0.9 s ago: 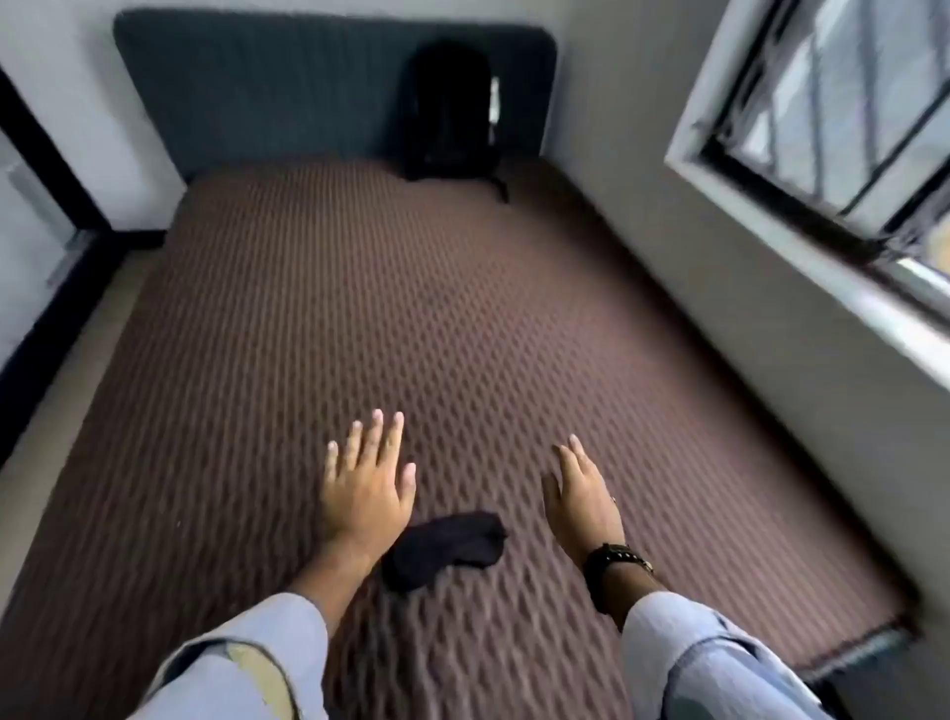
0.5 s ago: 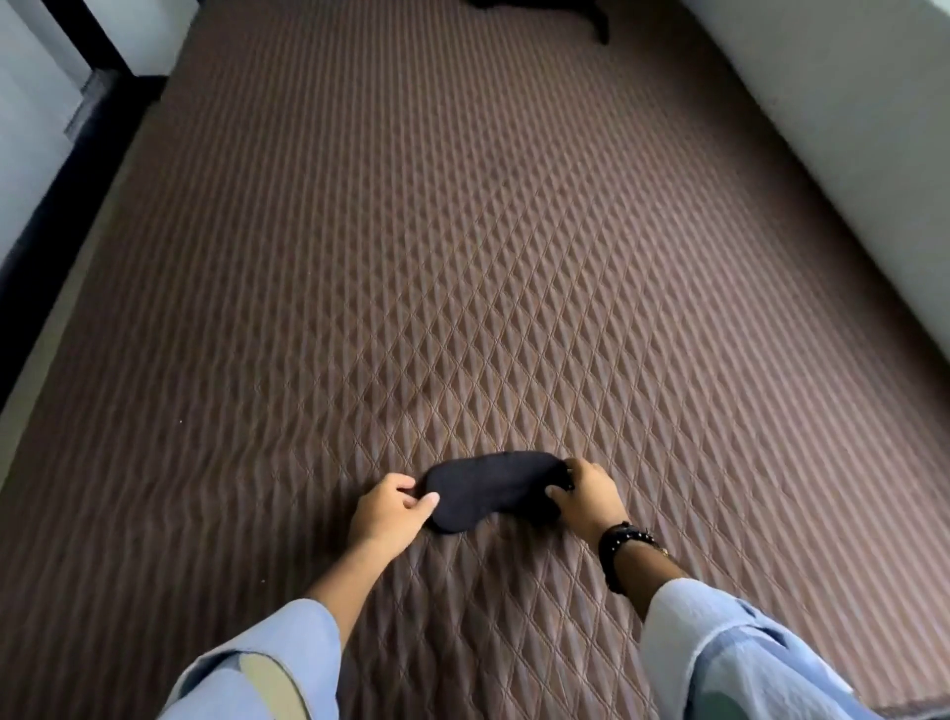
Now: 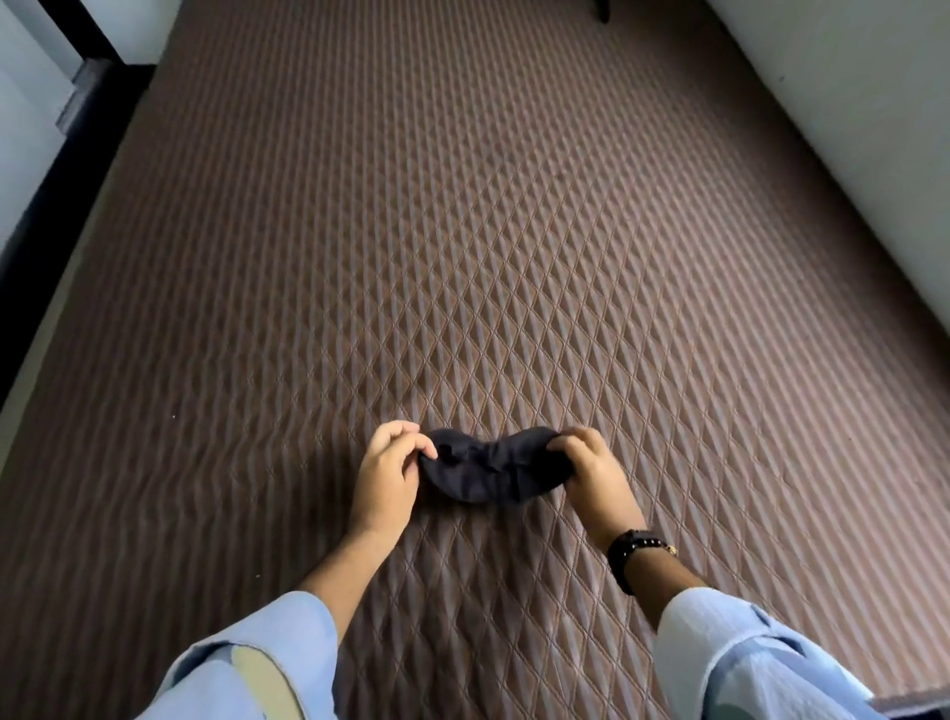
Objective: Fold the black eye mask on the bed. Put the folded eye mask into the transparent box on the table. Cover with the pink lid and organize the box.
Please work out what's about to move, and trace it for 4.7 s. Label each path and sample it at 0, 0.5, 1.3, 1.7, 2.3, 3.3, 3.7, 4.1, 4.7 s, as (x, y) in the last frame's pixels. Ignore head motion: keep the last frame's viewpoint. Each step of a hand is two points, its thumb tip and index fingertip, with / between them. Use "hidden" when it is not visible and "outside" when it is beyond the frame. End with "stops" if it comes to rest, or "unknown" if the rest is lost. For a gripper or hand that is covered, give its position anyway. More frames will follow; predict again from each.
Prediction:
black eye mask: (496, 469) (508, 482) (515, 484) (518, 476) (665, 564) hidden hidden hidden hidden
left hand: (401, 471)/(427, 460) (449, 485)/(477, 483) (477, 493)/(469, 497) (506, 508)/(492, 485) (631, 553)/(623, 535) unknown
right hand: (572, 472)/(551, 449) (492, 543)/(494, 494) (530, 482)/(550, 467) (537, 484)/(558, 477) (698, 589)/(708, 586) unknown

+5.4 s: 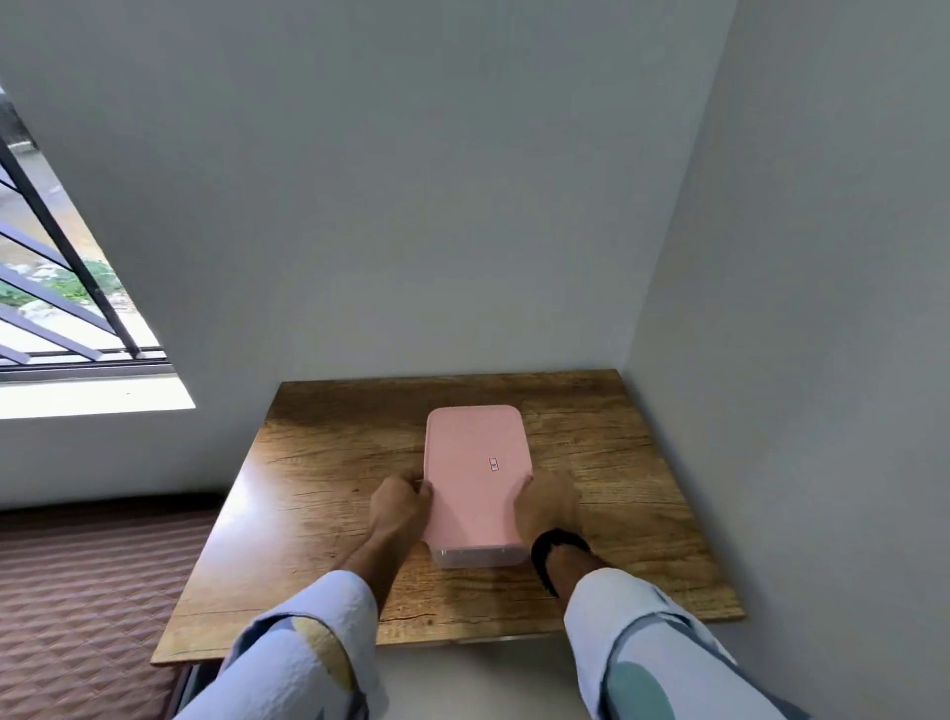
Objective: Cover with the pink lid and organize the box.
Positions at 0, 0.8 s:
left hand: (423, 479)/(432, 474) (429, 438)/(428, 434)
right hand: (533, 473)/(531, 483) (522, 417)/(519, 431)

